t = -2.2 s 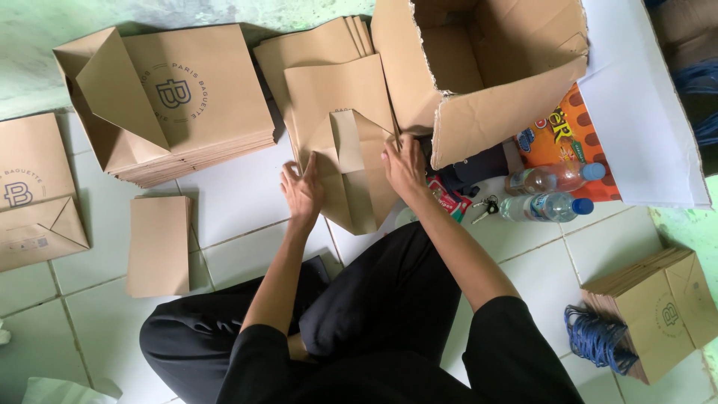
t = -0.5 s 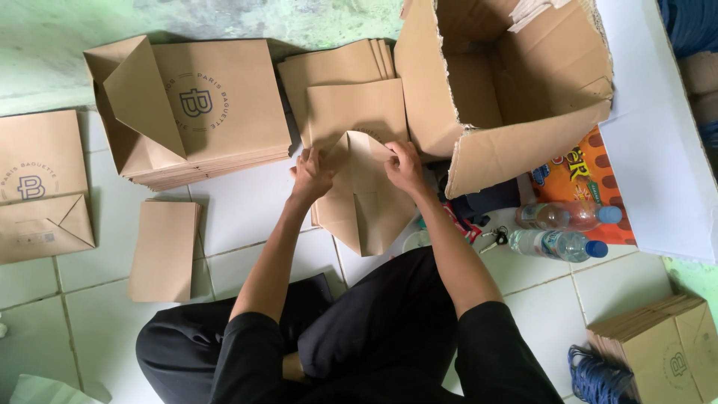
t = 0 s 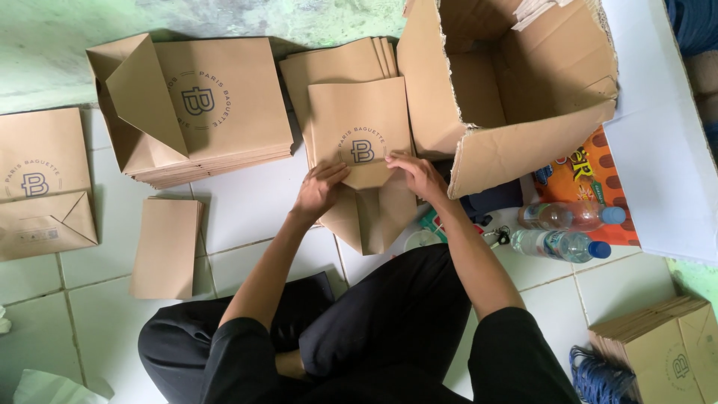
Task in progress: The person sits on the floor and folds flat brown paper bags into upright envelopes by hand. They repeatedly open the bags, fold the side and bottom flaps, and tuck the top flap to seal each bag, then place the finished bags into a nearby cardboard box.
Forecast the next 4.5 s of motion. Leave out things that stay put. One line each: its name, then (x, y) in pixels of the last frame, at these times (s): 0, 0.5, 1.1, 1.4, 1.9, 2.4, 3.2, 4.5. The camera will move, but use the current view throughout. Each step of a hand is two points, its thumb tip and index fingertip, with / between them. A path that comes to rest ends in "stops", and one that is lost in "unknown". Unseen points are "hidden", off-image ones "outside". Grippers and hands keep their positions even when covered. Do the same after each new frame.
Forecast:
brown paper bag with logo: (362, 163) (363, 164) (363, 163) (362, 162) (366, 161) (365, 165) (364, 166) (361, 141)
left hand: (339, 182)/(350, 171) (349, 198)/(351, 184) (346, 198)/(350, 191) (343, 198)/(344, 190) (338, 179)/(327, 178) (358, 203)/(341, 191) (351, 251)/(356, 213) (356, 190)/(346, 180)
right hand: (404, 166)/(388, 167) (398, 184)/(387, 179) (369, 191)/(347, 175) (367, 194)/(363, 174) (399, 167)/(395, 165) (384, 197)/(394, 174) (407, 245)/(379, 211) (391, 186)/(393, 173)

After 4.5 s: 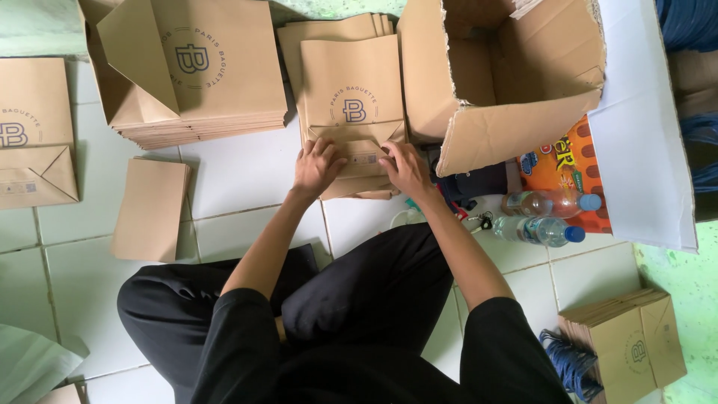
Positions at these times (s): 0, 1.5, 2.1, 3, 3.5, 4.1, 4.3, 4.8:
brown paper bag with logo: (353, 112) (353, 108) (353, 111) (347, 122) (346, 136) (327, 158) (323, 159) (263, 70)
left hand: (345, 162)/(335, 152) (348, 174)/(350, 155) (321, 179)/(337, 161) (323, 178)/(314, 169) (319, 177)/(300, 158) (304, 220)/(284, 192) (291, 232)/(271, 202) (146, 142)/(123, 119)
right hand: (380, 159)/(383, 146) (379, 176)/(375, 158) (406, 173)/(389, 159) (391, 177)/(402, 170) (384, 197)/(404, 172) (341, 231)/(365, 205) (328, 232)/(355, 205) (278, 167)/(310, 117)

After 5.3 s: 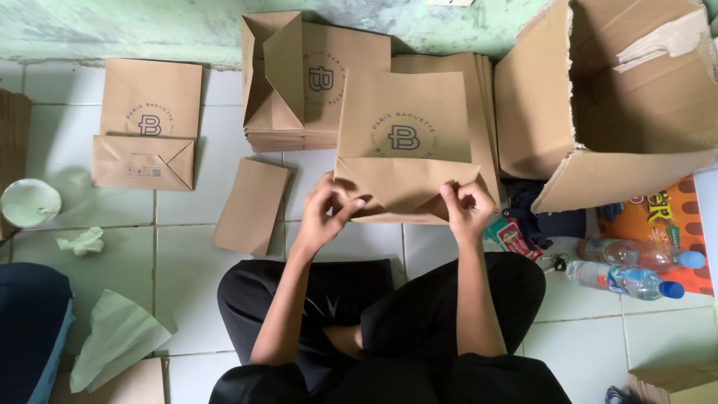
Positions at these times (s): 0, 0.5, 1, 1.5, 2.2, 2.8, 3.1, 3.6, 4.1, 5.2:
brown paper bag with logo: (405, 144) (456, 164) (443, 166) (442, 162) (452, 162) (444, 172) stops
rectangular brown cardboard insert: (250, 206) (250, 206) (250, 206) (250, 206) (250, 206) (250, 206) (250, 206) (261, 204) (326, 224) (457, 215)
left hand: (360, 202)/(344, 198) (416, 232)/(415, 154) (444, 211)/(414, 173) (414, 199)/(433, 183) (402, 205)/(416, 190) (303, 234)/(281, 198) (275, 257)/(237, 204) (278, 252)/(249, 210) (327, 282)/(298, 230) (417, 214)/(409, 188)
right hand: (441, 182)/(455, 203) (461, 226)/(527, 163) (444, 205)/(480, 170) (493, 212)/(480, 182) (516, 208)/(501, 185) (423, 230)/(418, 220) (331, 260)/(323, 241) (311, 238)/(316, 214) (346, 204)/(355, 196) (477, 206)/(503, 188)

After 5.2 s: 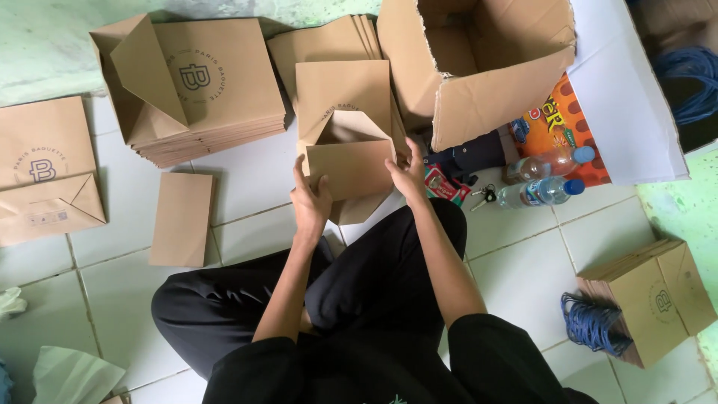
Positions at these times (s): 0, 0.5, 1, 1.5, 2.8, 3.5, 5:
brown paper bag with logo: (346, 135) (347, 133) (346, 132) (308, 129) stops
brown paper bag with logo: (188, 80) (188, 80) (188, 80) (188, 80) (295, 20) (341, 54) (379, 119)
rectangular brown cardboard insert: (350, 169) (366, 163) (354, 163) (320, 156) (320, 156) (320, 156) hidden
left hand: (322, 181)/(304, 158) (369, 165)/(335, 150) (361, 186)/(350, 158) (223, 152)/(199, 143) (281, 161)/(283, 153) (294, 188)/(293, 178) (333, 164)/(328, 141)
right hand: (385, 159)/(406, 136) (396, 153)/(407, 137) (372, 159)/(390, 144) (333, 178)/(334, 172) (308, 78)/(297, 74) (392, 65)/(396, 73) (428, 162)/(471, 145)

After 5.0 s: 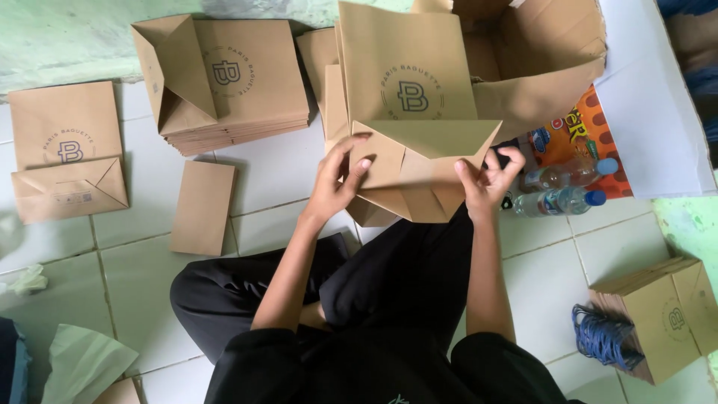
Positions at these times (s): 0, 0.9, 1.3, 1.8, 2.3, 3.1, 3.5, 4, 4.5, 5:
brown paper bag with logo: (412, 118) (374, 137) (376, 148) (372, 148) (374, 147) (373, 147) (373, 138) stops
rectangular brown cardboard insert: (203, 208) (203, 208) (203, 208) (203, 208) (203, 208) (203, 208) (205, 207) (281, 204) (346, 188) (365, 175)
left hand: (367, 160)/(364, 136) (349, 197)/(340, 156) (361, 215)/(347, 157) (376, 192)/(361, 156) (347, 189)/(359, 168) (273, 206)/(263, 184) (232, 239)/(190, 214) (277, 255)/(250, 217) (296, 211)/(273, 189) (329, 192)/(321, 176)
right hand: (458, 163)/(502, 149) (409, 200)/(404, 172) (395, 212)/(402, 148) (373, 187)/(397, 142) (411, 186)/(382, 153) (407, 188)/(407, 156) (353, 206)/(355, 176) (324, 218)/(339, 184) (392, 186)/(402, 172) (400, 172)/(426, 142)

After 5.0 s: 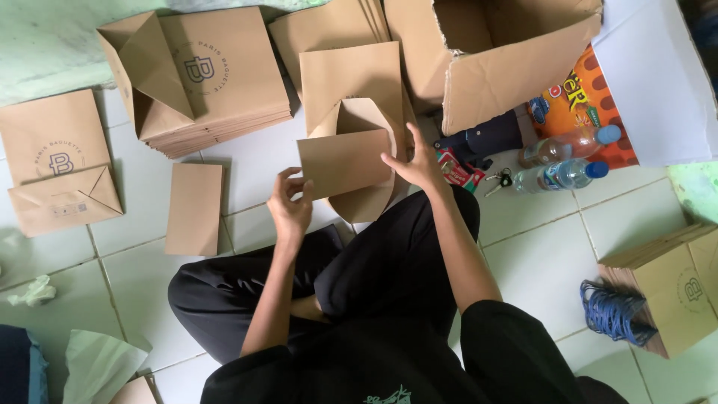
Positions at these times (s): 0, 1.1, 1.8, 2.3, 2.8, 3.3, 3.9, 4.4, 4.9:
rectangular brown cardboard insert: (346, 164) (366, 161) (365, 162) (358, 162) stops
left hand: (309, 185)/(298, 169) (368, 174)/(367, 162) (354, 194)/(364, 148) (335, 174)/(336, 168) (348, 183)/(336, 161) (192, 123)/(166, 121) (232, 120)/(205, 97) (199, 116)/(132, 85) (189, 110)/(180, 100)
right hand: (382, 158)/(408, 123) (391, 130)/(398, 127) (389, 141)/(395, 126) (391, 159)/(388, 152) (382, 166)/(382, 145) (382, 166)/(383, 149) (378, 161)/(381, 146) stops

